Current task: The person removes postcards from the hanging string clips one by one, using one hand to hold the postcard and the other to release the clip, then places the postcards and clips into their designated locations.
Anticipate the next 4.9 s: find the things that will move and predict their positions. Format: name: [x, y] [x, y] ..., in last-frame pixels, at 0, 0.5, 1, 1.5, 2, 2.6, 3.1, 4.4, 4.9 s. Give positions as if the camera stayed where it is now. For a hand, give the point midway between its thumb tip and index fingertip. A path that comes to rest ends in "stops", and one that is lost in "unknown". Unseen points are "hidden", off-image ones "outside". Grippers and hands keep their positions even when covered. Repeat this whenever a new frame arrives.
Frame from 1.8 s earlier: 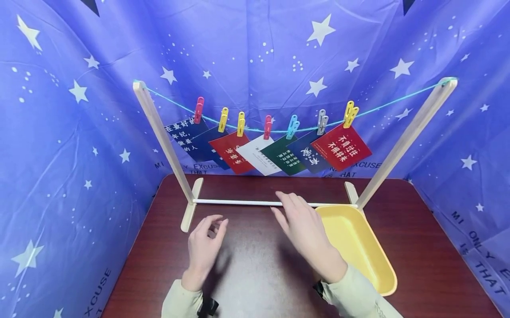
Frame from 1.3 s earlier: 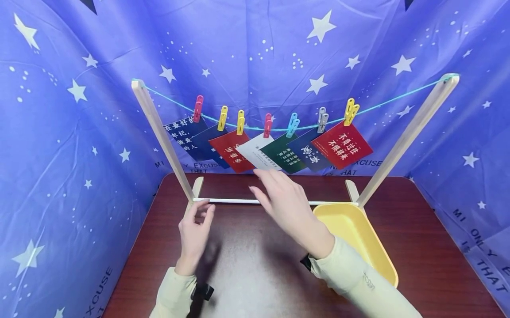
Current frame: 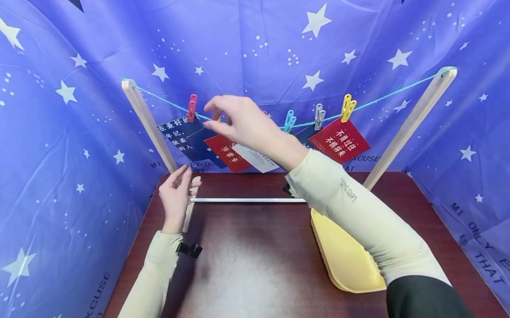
blue postcard with large white text: [180, 137] [180, 137] [180, 137] [180, 137] [179, 137] [178, 136] [177, 136] [167, 143] [163, 144]
pink clothespin: [192, 108] [192, 108] [192, 109] [192, 109] [192, 108] [193, 108] [192, 102] [194, 94] [208, 97]
left hand: [194, 167] [191, 159] [195, 156] [193, 157] [193, 159] [190, 158] [189, 159] [174, 165] [170, 166]
right hand: [211, 119] [198, 94] [193, 97] [194, 99] [197, 100] [197, 102] [199, 95] [206, 87] [220, 92]

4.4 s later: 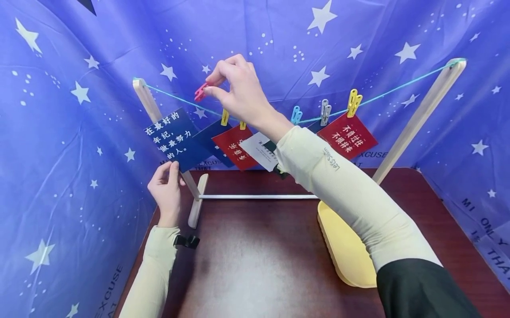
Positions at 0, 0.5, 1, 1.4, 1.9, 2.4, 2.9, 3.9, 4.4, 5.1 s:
blue postcard with large white text: [175, 140] [172, 141] [171, 142] [166, 143] [166, 144] [175, 145] [183, 149] [198, 152] [207, 156] [218, 162]
pink clothespin: [202, 92] [215, 95] [224, 99] [233, 103] [243, 106] [256, 109] [266, 116] [275, 135] [281, 144] [290, 152]
left hand: [183, 162] [179, 163] [177, 165] [172, 166] [171, 169] [179, 169] [185, 172] [197, 176] [204, 179] [213, 184]
right hand: [213, 85] [227, 90] [236, 94] [245, 97] [254, 101] [268, 105] [277, 111] [286, 130] [293, 139] [301, 148]

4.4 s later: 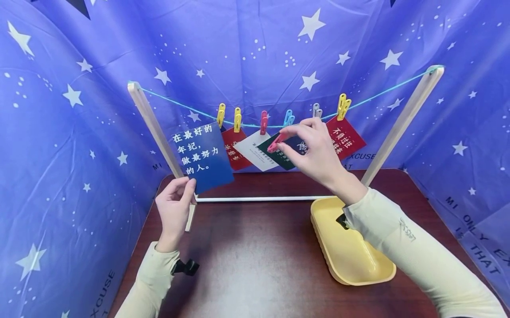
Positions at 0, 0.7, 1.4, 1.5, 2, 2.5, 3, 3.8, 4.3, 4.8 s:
blue postcard with large white text: [202, 158] [213, 164] [227, 170] [227, 170] [228, 174] [234, 180] [241, 188] [251, 197] [254, 203] [257, 210]
pink clothespin: [275, 145] [283, 153] [293, 162] [295, 163] [304, 167] [307, 172] [311, 176] [318, 185] [320, 194] [323, 203]
left hand: [199, 181] [208, 186] [219, 191] [220, 192] [220, 194] [226, 200] [232, 206] [241, 214] [244, 219] [248, 225]
right hand: [286, 140] [294, 150] [304, 158] [306, 158] [315, 163] [318, 169] [322, 173] [328, 183] [330, 191] [332, 200]

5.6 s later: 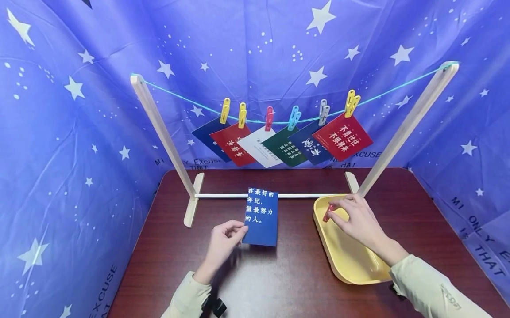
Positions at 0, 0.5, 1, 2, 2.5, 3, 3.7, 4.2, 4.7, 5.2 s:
blue postcard with large white text: [261, 216] [261, 219] [261, 228] [262, 238] stops
pink clothespin: [329, 212] [331, 217] [332, 219] [333, 224] [336, 243] [339, 258] stops
left hand: [254, 230] [255, 232] [257, 239] [256, 249] stops
right hand: [337, 211] [338, 214] [339, 216] [339, 221] [340, 237] [343, 255] [342, 251] [337, 239] stops

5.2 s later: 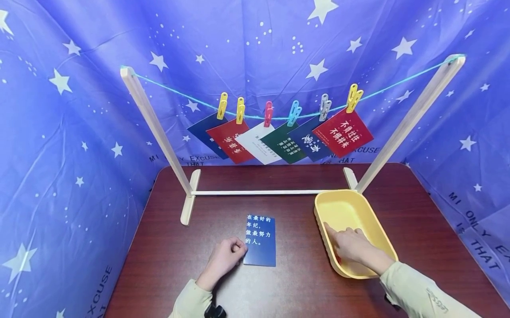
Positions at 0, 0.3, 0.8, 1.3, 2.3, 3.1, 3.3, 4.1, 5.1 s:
left hand: [252, 251] [252, 253] [250, 255] [250, 255] [248, 254] [247, 248] [246, 243] [244, 217] [228, 184]
right hand: [336, 237] [336, 237] [343, 243] [342, 250] [343, 246] [338, 231] [336, 224] [321, 199] [298, 175]

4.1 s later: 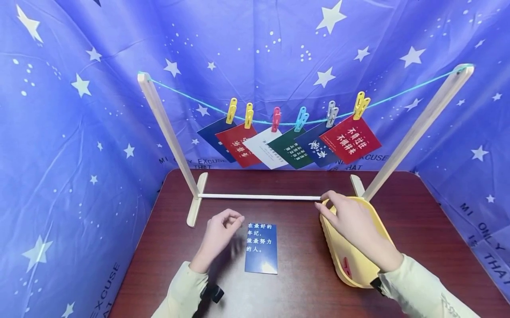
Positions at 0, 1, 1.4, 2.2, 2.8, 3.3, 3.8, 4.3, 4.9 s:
left hand: [250, 220] [235, 187] [229, 176] [224, 157] [224, 151] [224, 151] [222, 151] stops
right hand: [327, 204] [304, 179] [292, 173] [269, 155] [246, 125] [236, 97] [237, 102] stops

